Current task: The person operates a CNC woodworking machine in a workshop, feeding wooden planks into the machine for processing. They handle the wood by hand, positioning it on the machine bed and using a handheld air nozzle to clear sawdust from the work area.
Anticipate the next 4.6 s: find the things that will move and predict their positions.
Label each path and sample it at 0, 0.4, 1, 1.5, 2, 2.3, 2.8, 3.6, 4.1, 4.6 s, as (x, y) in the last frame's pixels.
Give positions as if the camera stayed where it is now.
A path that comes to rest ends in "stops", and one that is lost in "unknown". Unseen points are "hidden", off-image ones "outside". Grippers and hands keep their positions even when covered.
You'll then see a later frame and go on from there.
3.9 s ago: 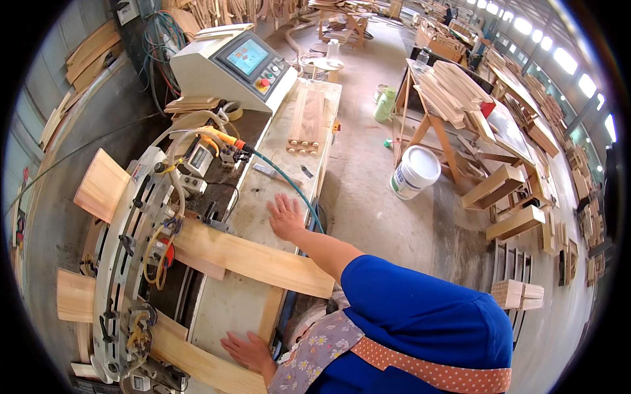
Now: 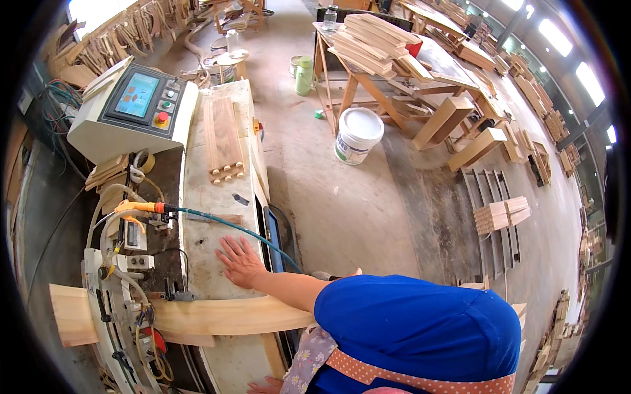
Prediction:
orange air blow gun with teal hose: (138, 207) (138, 207) (138, 207) (138, 207) (138, 207) (138, 207) (107, 206) (113, 233) (226, 208) (302, 256)

